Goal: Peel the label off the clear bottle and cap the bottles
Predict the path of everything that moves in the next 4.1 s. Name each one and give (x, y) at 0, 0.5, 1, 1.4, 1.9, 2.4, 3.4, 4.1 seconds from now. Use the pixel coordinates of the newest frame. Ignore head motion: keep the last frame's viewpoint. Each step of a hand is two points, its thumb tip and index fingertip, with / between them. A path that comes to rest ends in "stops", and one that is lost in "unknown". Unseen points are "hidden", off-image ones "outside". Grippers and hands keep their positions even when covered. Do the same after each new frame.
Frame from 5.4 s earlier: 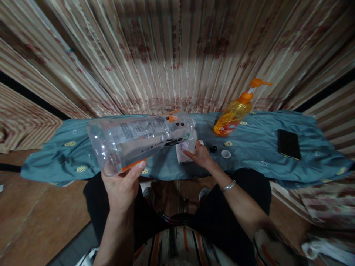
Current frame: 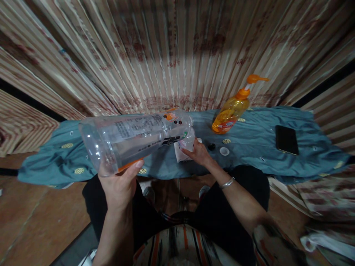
large clear bottle with orange and silver label: (138, 137) (136, 137) (135, 135) (136, 134) (136, 133) (136, 131) (133, 131) (131, 130)
left hand: (145, 158)/(121, 138) (145, 156)/(124, 143) (142, 154)/(121, 138) (141, 153)/(121, 136) (142, 153)/(122, 134) (142, 149)/(122, 127) (135, 151)/(116, 129) (135, 152)/(119, 135)

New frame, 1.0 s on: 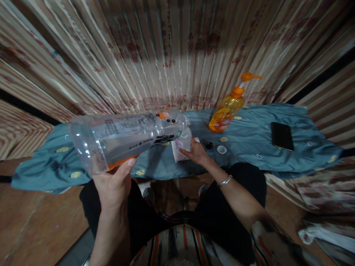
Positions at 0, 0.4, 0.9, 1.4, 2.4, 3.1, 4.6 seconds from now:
large clear bottle with orange and silver label: (130, 137) (130, 136) (130, 135) (131, 133) (128, 133) (126, 133) (127, 129)
left hand: (137, 156)/(115, 141) (137, 155)/(116, 139) (138, 155)/(117, 136) (137, 151)/(116, 129) (130, 154)/(111, 132) (130, 154)/(113, 138) (129, 147)/(115, 130)

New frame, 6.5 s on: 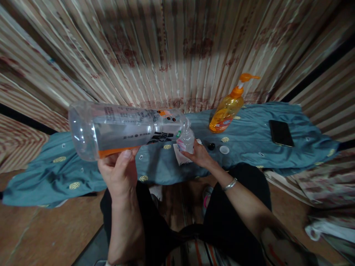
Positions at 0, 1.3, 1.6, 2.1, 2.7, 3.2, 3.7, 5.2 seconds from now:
large clear bottle with orange and silver label: (129, 129) (129, 127) (128, 127) (128, 126) (128, 124) (129, 124) (130, 122) (134, 117)
left hand: (133, 150)/(123, 143) (133, 147)/(127, 142) (134, 147)/(127, 142) (135, 147)/(129, 146) (134, 145)/(125, 136) (136, 145)/(127, 142) (137, 145)/(128, 142) (139, 139)/(126, 131)

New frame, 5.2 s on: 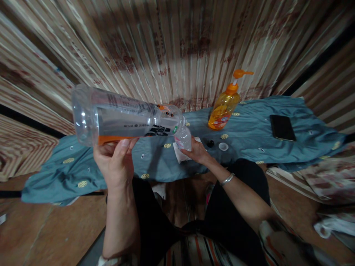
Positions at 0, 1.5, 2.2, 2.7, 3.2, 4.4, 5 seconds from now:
large clear bottle with orange and silver label: (129, 118) (131, 115) (132, 114) (132, 113) (132, 115) (146, 141) (153, 137)
left hand: (133, 137)/(123, 131) (137, 135)/(116, 120) (135, 134)/(123, 135) (136, 133)/(122, 135) (137, 135)/(120, 126) (123, 154)/(131, 150) (142, 153)/(156, 145)

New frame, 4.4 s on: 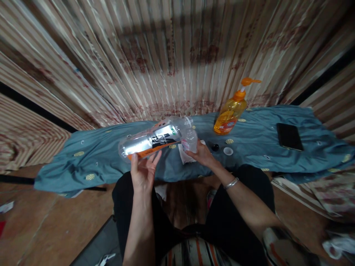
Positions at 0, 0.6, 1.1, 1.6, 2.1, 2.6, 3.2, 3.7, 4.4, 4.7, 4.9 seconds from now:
large clear bottle with orange and silver label: (156, 139) (160, 136) (150, 138) (147, 142) (148, 144) (146, 142) stops
left hand: (134, 149)/(140, 146) (148, 151)/(162, 145) (146, 155)/(161, 146) (147, 157)/(165, 150) (149, 158)/(166, 153) (181, 160)/(172, 150) (197, 156)/(181, 135) (197, 155)/(184, 137) (193, 155)/(185, 141) (192, 150)/(186, 140) (187, 144)/(186, 140)
right hand: (186, 151)/(190, 141) (187, 152)/(191, 144) (187, 152)/(192, 144) (187, 152)/(191, 144) (187, 152)/(192, 144) (186, 153)/(192, 139) (213, 146)/(213, 135) (209, 148)/(209, 137) (205, 147)/(206, 137) (198, 149)/(196, 143) (200, 151)/(198, 151)

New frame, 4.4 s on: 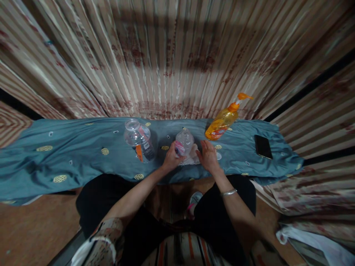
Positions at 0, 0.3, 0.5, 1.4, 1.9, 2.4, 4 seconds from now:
black bottle cap: (206, 152) (206, 152) (206, 152) (204, 154) (203, 131) (188, 132) (187, 131)
left hand: (187, 158)/(179, 143) (186, 153)/(180, 143) (182, 147)/(180, 143) (186, 157)/(181, 143) (183, 152)/(182, 145) unknown
right hand: (196, 151)/(198, 141) (190, 153)/(187, 146) (192, 154)/(189, 154) (206, 156)/(202, 150) (204, 134)/(202, 125) (192, 134)/(185, 131) (186, 134)/(187, 129)

